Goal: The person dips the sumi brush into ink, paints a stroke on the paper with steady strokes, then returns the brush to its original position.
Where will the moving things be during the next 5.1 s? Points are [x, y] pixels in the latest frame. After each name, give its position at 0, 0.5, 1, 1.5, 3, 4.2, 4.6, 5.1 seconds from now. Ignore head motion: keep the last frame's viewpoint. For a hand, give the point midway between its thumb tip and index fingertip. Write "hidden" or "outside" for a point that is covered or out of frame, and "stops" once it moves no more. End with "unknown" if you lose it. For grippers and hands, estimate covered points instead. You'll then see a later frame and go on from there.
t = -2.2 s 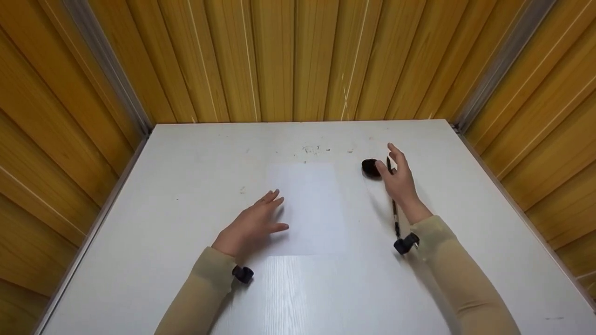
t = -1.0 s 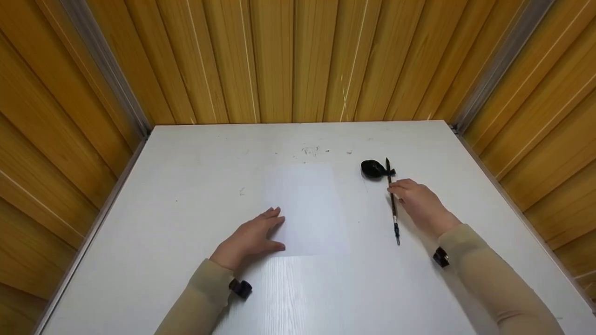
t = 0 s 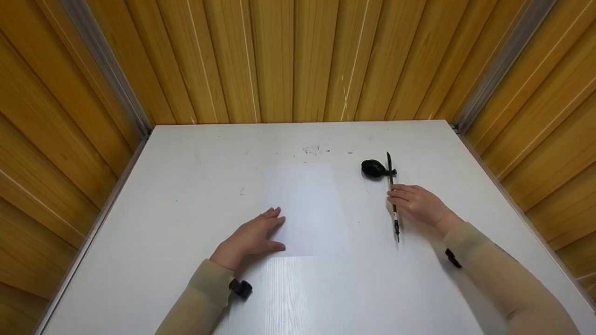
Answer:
dark wooden sumi brush: [393, 195] [404, 169] [438, 151] [431, 170] [428, 168] [428, 165] [422, 158] [413, 157]
right hand: [399, 201] [405, 168] [444, 150] [438, 171] [435, 167] [436, 162] [427, 154] [417, 154]

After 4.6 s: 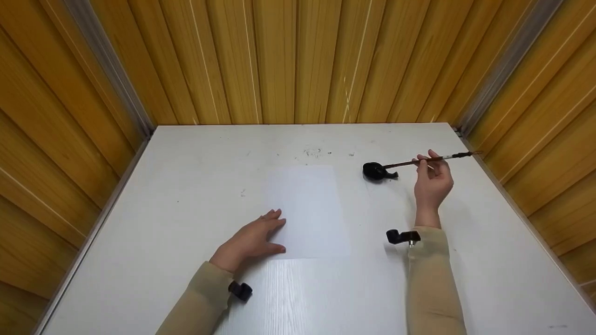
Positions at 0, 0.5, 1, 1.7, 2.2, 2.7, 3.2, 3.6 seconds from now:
dark wooden sumi brush: [424, 161] [415, 160] [411, 161] [411, 161] [411, 160] [427, 158] [432, 161] [415, 155]
right hand: [429, 158] [419, 158] [416, 159] [416, 159] [415, 159] [432, 155] [444, 159] [429, 154]

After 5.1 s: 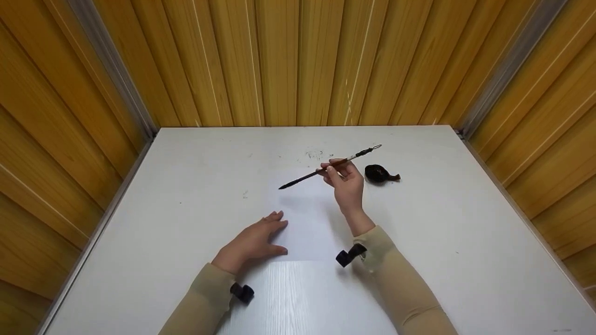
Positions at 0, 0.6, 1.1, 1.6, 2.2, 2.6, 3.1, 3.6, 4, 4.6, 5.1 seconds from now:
dark wooden sumi brush: [327, 168] [314, 174] [312, 175] [310, 175] [311, 175] [313, 175] [316, 174] [320, 174] [324, 174] [329, 173] [335, 174]
right hand: [333, 168] [317, 175] [315, 176] [313, 176] [314, 177] [315, 177] [318, 176] [321, 177] [325, 177] [329, 176] [336, 177]

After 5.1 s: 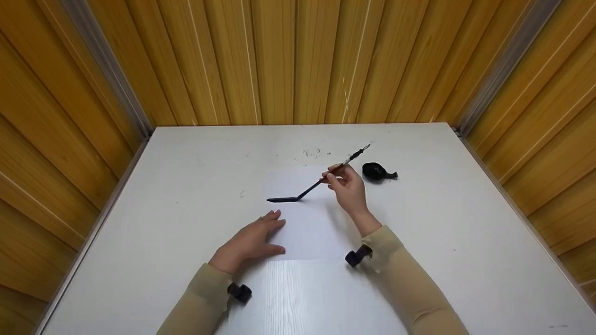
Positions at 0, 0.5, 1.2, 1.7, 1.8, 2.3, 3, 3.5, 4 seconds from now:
dark wooden sumi brush: [332, 172] [339, 172] [348, 172] [355, 171] [356, 171] [361, 170] [366, 168] [369, 168] [371, 166]
right hand: [333, 175] [339, 176] [348, 175] [355, 175] [356, 175] [361, 174] [366, 173] stops

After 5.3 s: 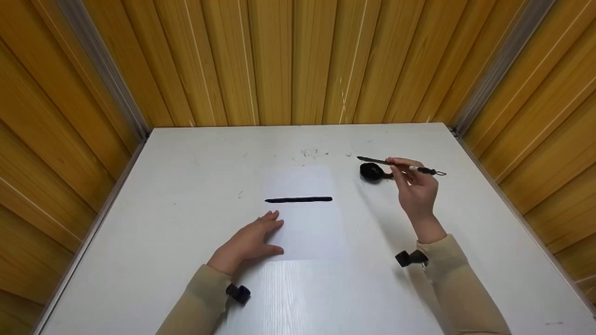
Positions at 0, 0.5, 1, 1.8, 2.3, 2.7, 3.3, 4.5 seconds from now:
dark wooden sumi brush: [398, 165] [391, 172] [387, 181] [391, 193] [391, 200] stops
right hand: [397, 168] [393, 175] [387, 186] [396, 204] stops

